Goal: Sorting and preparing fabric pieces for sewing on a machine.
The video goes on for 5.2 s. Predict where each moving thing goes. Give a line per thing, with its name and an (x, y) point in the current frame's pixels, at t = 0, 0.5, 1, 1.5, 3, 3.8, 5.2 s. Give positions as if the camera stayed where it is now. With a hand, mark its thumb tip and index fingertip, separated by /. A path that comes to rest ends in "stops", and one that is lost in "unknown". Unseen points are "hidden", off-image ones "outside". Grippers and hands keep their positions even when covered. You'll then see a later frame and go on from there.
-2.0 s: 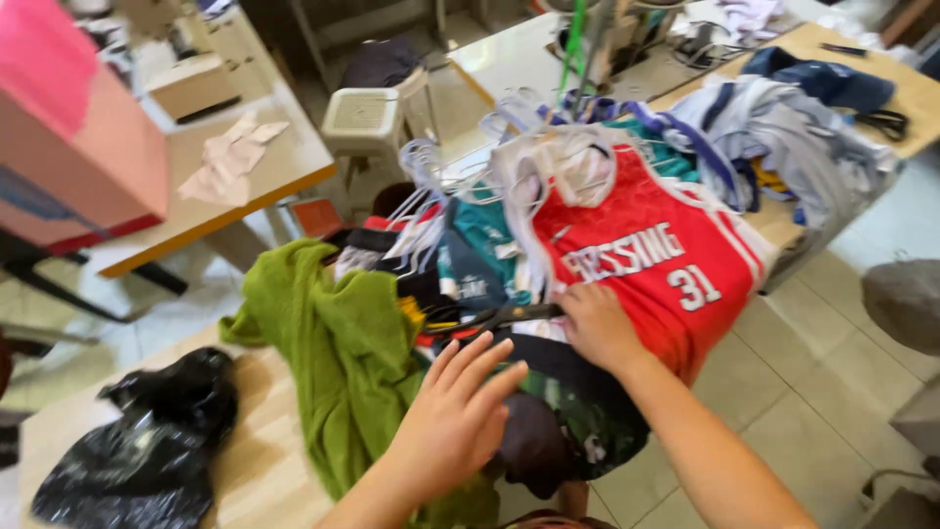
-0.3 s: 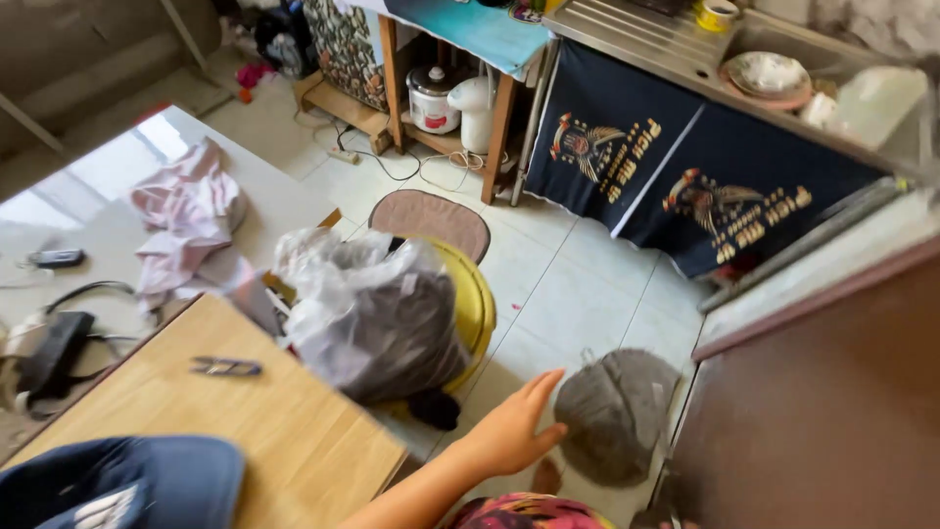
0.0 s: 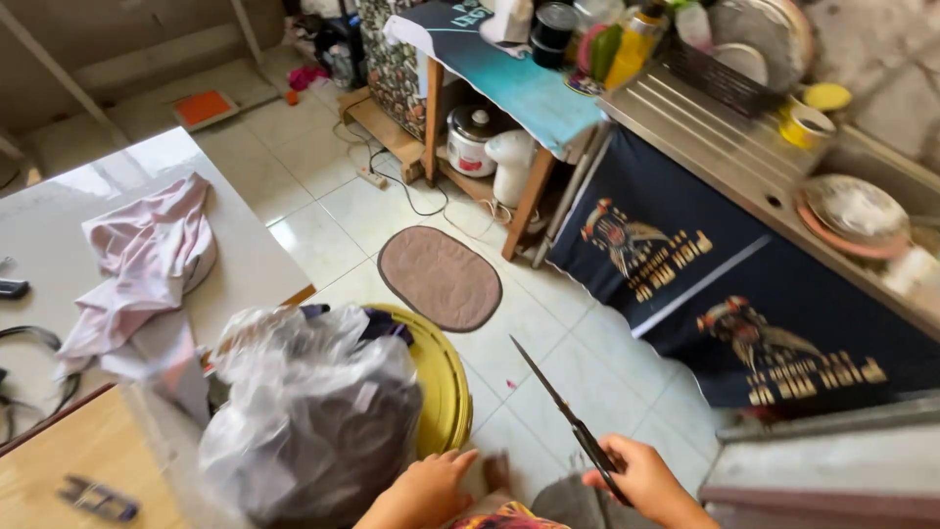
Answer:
black tailor's scissors: (576, 423) (541, 159) (323, 28) outside outside outside hidden
left hand: (473, 499)/(473, 451) (516, 206)/(512, 194) (340, 148)/(329, 151) (177, 22)/(174, 26) outside outside unknown
right hand: (587, 480)/(597, 470) (565, 200)/(562, 212) (354, 47)/(355, 75) (240, 16)/(245, 26) outside outside unknown

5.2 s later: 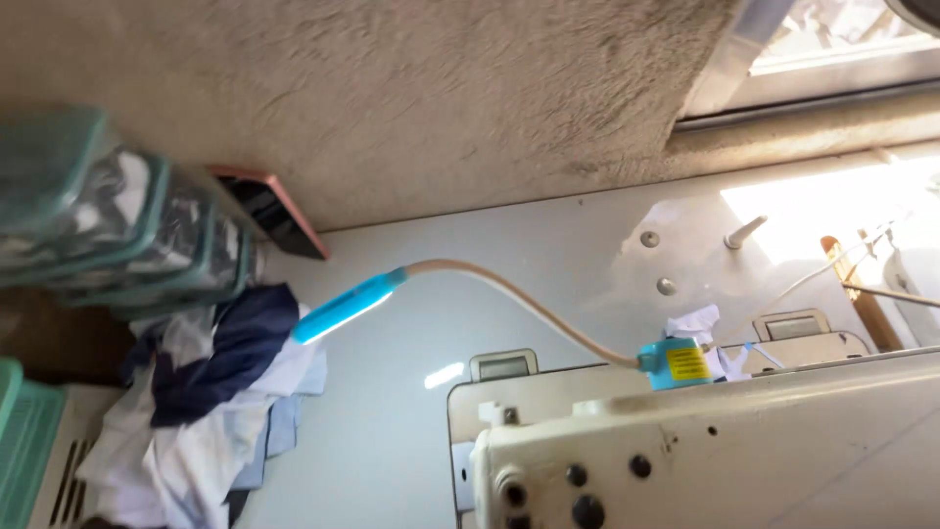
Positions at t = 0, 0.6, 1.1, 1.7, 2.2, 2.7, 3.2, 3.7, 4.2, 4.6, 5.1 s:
black tailor's scissors: hidden hidden outside outside outside outside outside outside outside (647, 447) (635, 512)
navy fabric piece with pale blue reverse: (223, 353) (223, 353) (223, 353) (223, 353) (223, 353) (223, 353) (223, 353) (223, 353) (223, 353) (223, 353) (217, 313)

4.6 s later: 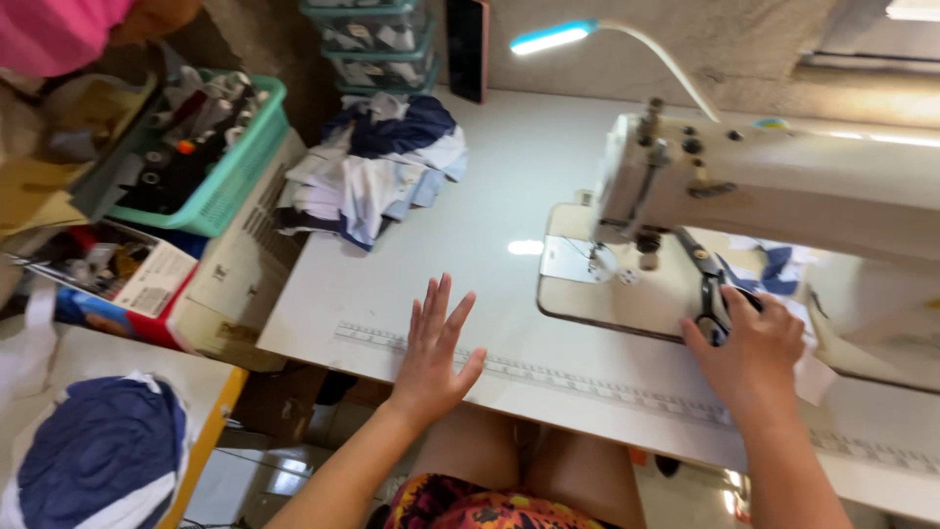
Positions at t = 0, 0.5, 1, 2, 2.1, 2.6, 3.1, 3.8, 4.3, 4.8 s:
navy fabric piece with pale blue reverse: (401, 126) (407, 124) (394, 146) (484, 341) (472, 347) (461, 308) (453, 290) (456, 294) (465, 315) (446, 304)
left hand: (481, 351)/(473, 296) (387, 148)/(383, 151) (428, 218)/(426, 199) (470, 324)/(483, 325) (447, 293)/(470, 281) (472, 288)/(475, 252) (475, 368)/(461, 365) (381, 180)/(375, 165) (450, 300)/(437, 260) (355, 277)/(338, 248)
right hand: (686, 323)/(726, 292) (688, 366)/(692, 342) (536, 358)/(517, 344) (512, 377)/(506, 356) (531, 355)/(526, 349) (524, 310)/(524, 299) (527, 343)/(525, 336) (562, 397)/(563, 388) (573, 404)/(571, 388) (557, 393)/(553, 357)

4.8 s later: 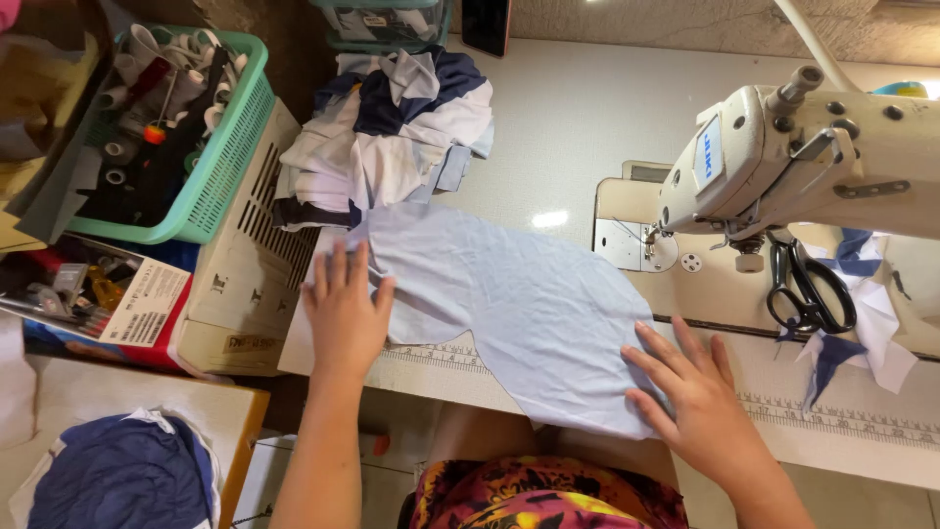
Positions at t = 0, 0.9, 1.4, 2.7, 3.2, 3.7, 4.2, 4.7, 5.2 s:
navy fabric piece with pale blue reverse: (507, 309) (453, 283) stops
navy fabric piece with white letters: hidden (408, 28) (575, 379) (631, 357) (632, 352) (722, 370) (842, 395) stops
white and navy fabric piece: hidden (431, 97) (431, 97) (431, 97) (431, 97) (431, 97) (448, 90) (540, 299) (560, 355)
left hand: (389, 278)/(363, 242) outside/(392, 9) (624, 252)/(635, 259) (554, 290)/(581, 255) (535, 306)/(542, 274) (378, 236)/(370, 210) (407, 68)/(411, 89) (564, 140)/(566, 169) (509, 282)/(494, 238)
right hand: (633, 395)/(623, 354) (655, 357)/(648, 332) (654, 361)/(665, 300) (674, 307)/(689, 273) (682, 311)/(679, 287) unknown

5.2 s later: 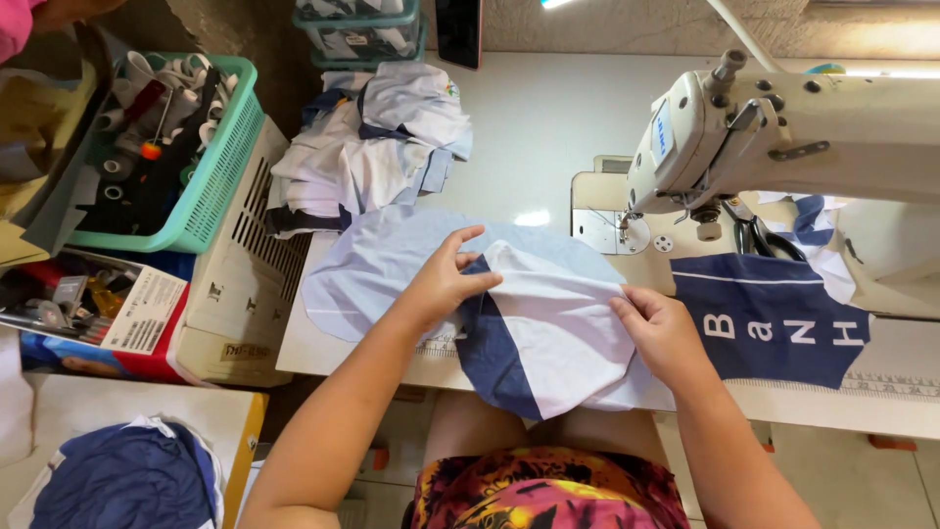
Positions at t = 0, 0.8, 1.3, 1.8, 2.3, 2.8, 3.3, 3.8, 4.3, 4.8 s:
navy fabric piece with pale blue reverse: (397, 264) (397, 264) (397, 264) (397, 264) (397, 264) (397, 264) (397, 264) (480, 287) (497, 255) (391, 105)
white and navy fabric piece: (543, 331) (541, 320) (550, 304) (554, 302) (565, 320) (565, 319) (614, 336) (681, 344) (697, 349) (643, 338)
left hand: (492, 269)/(477, 231) (472, 267)/(471, 245) (602, 352)/(588, 338) (384, 270)/(386, 264) (382, 241)/(382, 239) (417, 280)/(414, 279) (622, 407)/(638, 374) (396, 285)/(391, 286) (463, 227)/(485, 218) (567, 299)/(565, 251)
right hand: (612, 300)/(607, 291) (609, 312)/(620, 278) (599, 333)/(609, 313) (737, 309)/(736, 292) (701, 281)/(692, 259) (706, 305)/(702, 282) (680, 362)/(661, 332) (747, 333)/(738, 288) (787, 343)/(783, 299) (695, 325)/(662, 269)

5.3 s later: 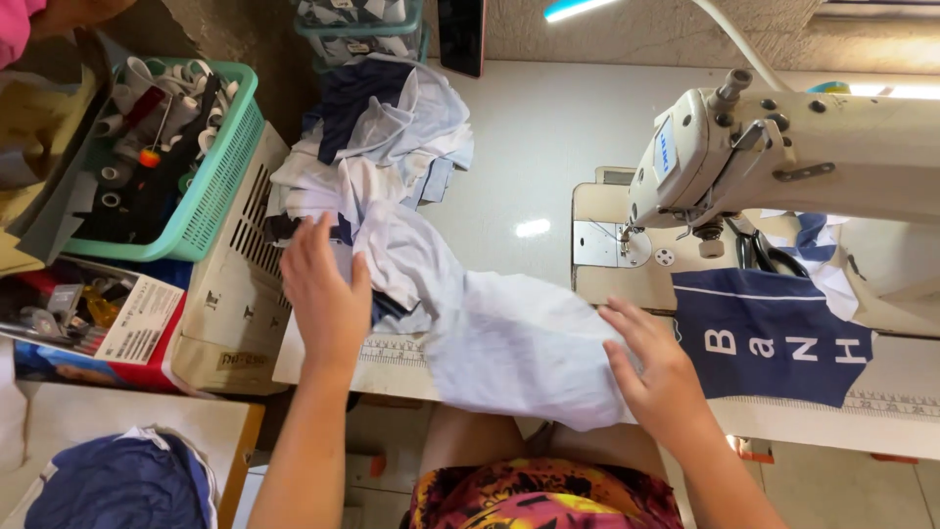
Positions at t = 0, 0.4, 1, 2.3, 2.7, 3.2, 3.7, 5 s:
navy fabric piece with white letters: (767, 338) (767, 338) (777, 333) (419, 309) (366, 267) (361, 285) stops
white and navy fabric piece: (492, 326) (466, 322) (505, 267) (527, 261) stops
small navy and white scrap: hidden hidden hidden (649, 359) (649, 359) (663, 359) (541, 307) hidden
bunch of white and navy scraps: (820, 253) (820, 253) (820, 253) (836, 295) (815, 308) (776, 250) (740, 317) (515, 305)
left hand: (370, 263)/(342, 221) (496, 317)/(498, 268) (531, 241)/(533, 206) (379, 298)/(393, 280) (414, 313)/(410, 288) (643, 398)/(687, 383) (534, 299)/(558, 293) (489, 288)/(482, 266)
right hand: (606, 347)/(600, 310) (576, 396)/(570, 345) (654, 376)/(660, 341) (765, 337)/(759, 327) (838, 335)/(835, 331) (826, 270)/(775, 240) (757, 323)/(760, 302) (528, 277)/(528, 256)

